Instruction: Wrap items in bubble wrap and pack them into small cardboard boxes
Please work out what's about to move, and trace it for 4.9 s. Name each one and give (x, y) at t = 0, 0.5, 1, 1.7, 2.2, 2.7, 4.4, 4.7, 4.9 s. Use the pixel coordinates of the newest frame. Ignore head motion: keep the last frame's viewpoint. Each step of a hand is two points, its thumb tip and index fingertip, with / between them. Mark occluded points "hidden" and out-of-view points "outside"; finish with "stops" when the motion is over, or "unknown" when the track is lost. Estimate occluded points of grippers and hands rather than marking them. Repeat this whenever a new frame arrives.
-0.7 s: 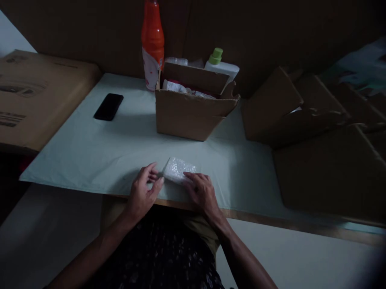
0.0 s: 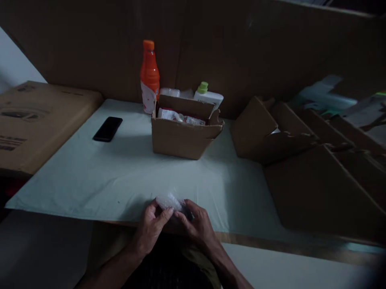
bubble wrap strip: (171, 205) (225, 121) (178, 129) hidden hidden hidden (191, 150) (148, 156) (117, 146)
small cardboard box with white snack packets: (182, 131) (182, 131) (186, 128) (184, 131) (184, 131) (184, 131) (195, 150) (150, 155) (117, 146)
black smartphone: (107, 129) (107, 129) (107, 129) (109, 125) (115, 140) (134, 144) (161, 123) stops
left hand: (172, 207)/(172, 202) (166, 133)/(172, 130) (166, 133)/(173, 132) (126, 134)/(115, 118) (116, 151)/(101, 139) (132, 156)/(121, 143) unknown
right hand: (176, 212)/(176, 208) (233, 126)/(233, 123) (184, 127)/(182, 128) (214, 112)/(211, 110) (238, 168)/(233, 167) (208, 173)/(205, 167) (209, 165)/(213, 160) (171, 165)/(173, 155) (146, 149)/(149, 134)

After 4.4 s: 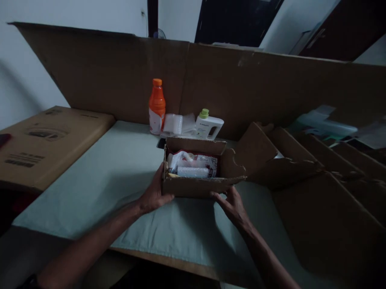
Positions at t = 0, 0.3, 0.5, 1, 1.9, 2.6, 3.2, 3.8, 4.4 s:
bubble wrap strip: (193, 172) (152, 177) (124, 166) (128, 160) hidden hidden hidden hidden hidden
small cardboard box with white snack packets: (198, 173) (153, 176) (123, 166) (122, 159) (60, 116) (91, 109) stops
small cardboard box with white carton: (270, 157) (270, 157) (270, 157) (270, 157) (270, 157) (270, 157) (270, 157) (268, 155) (226, 207)
right hand: (211, 189)/(216, 184) (174, 188)/(176, 177) (150, 170)/(153, 155) (146, 168)/(151, 149) (103, 162)/(99, 148) (114, 161)/(109, 157) (119, 182)/(117, 180) (265, 154)/(280, 142) (297, 245)/(297, 221)

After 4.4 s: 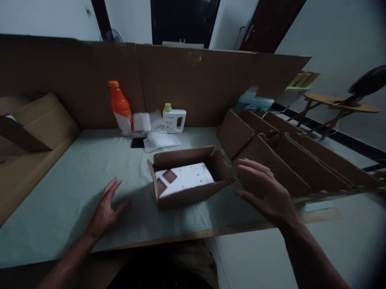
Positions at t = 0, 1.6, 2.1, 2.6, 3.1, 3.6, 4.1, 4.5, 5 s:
small cardboard box with white carton: (190, 178) (159, 172) (153, 165) (146, 165) (148, 153) (148, 153) (148, 153) (150, 152) (150, 141)
bubble wrap strip: (143, 121) (145, 121) (189, 132) (201, 161) (200, 162) (198, 162) (184, 195) (183, 200) (183, 200)
left hand: (125, 200)/(120, 183) (130, 186)/(127, 180) (131, 187)/(128, 177) (133, 187)/(126, 175) (129, 185)/(118, 173) (146, 211)/(148, 201) (157, 214)/(155, 195) (135, 168)/(126, 158) (140, 183)/(137, 167)
right hand: (234, 187)/(233, 171) (151, 118)/(148, 111) (200, 143)/(201, 143) (180, 181)/(179, 166) (205, 162)/(207, 159) (199, 171)/(199, 162) (187, 217)/(183, 205) (171, 167)/(170, 160) (187, 175)/(183, 168)

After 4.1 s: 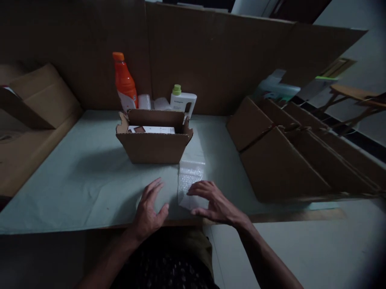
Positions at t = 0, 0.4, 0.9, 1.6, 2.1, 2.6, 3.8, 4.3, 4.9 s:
small cardboard box with white carton: (155, 139) (157, 138) (158, 126) stops
bubble wrap strip: (192, 185) (191, 190) (191, 190) (177, 200) (157, 192) (156, 190) (156, 190) (156, 187) (152, 200)
left hand: (161, 199)/(160, 182) (139, 154)/(131, 143) (145, 168)/(142, 152) (173, 234)/(178, 236) (156, 205)/(158, 206) (153, 216)/(151, 195) (154, 208)/(153, 193) (152, 192)/(150, 183) (156, 205)/(156, 189)
right hand: (191, 205)/(188, 193) (177, 155)/(176, 147) (193, 164)/(190, 156) (187, 155)/(184, 158) (175, 187)/(172, 180) (165, 221)/(158, 217) (169, 210)/(166, 202) (166, 203)/(163, 193) (163, 204)/(163, 189)

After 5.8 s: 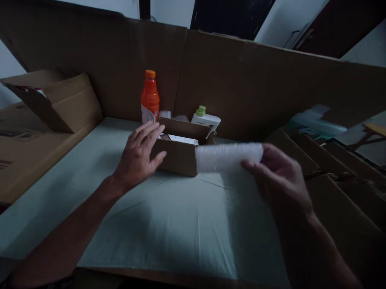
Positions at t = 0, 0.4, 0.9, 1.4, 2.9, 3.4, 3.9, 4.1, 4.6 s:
small cardboard box with white carton: (181, 149) (185, 148) (186, 149) (183, 151) (155, 169) (108, 155) (15, 143) (33, 137) (34, 131)
bubble wrap strip: (228, 157) (211, 138) (208, 145) hidden (175, 161) (118, 135) hidden hidden hidden
left hand: (164, 154)/(166, 135) (163, 143)/(168, 142) stops
right hand: (236, 159)/(237, 154) (214, 137)/(214, 132) (209, 143)/(207, 146) (204, 150)/(203, 154) (170, 185)/(173, 173) (115, 166)/(124, 150) (35, 166)/(46, 142) (68, 176)/(71, 160) (129, 193)/(129, 187)

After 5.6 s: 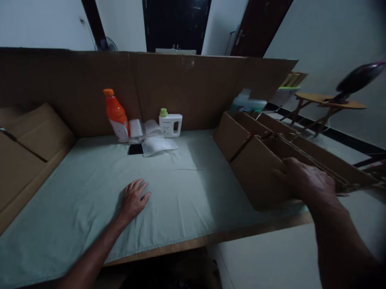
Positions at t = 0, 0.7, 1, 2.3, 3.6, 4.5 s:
small cardboard box with red snack packets: hidden (159, 191) (160, 189) (153, 155) stops
bubble wrap strip: (159, 146) (159, 146) (159, 146) (189, 143) (191, 185) (166, 225)
left hand: (147, 191)/(148, 184) (136, 219)/(131, 201) (136, 220)/(134, 206) (136, 181)/(132, 173) (127, 178)/(122, 168) (155, 264)/(166, 249)

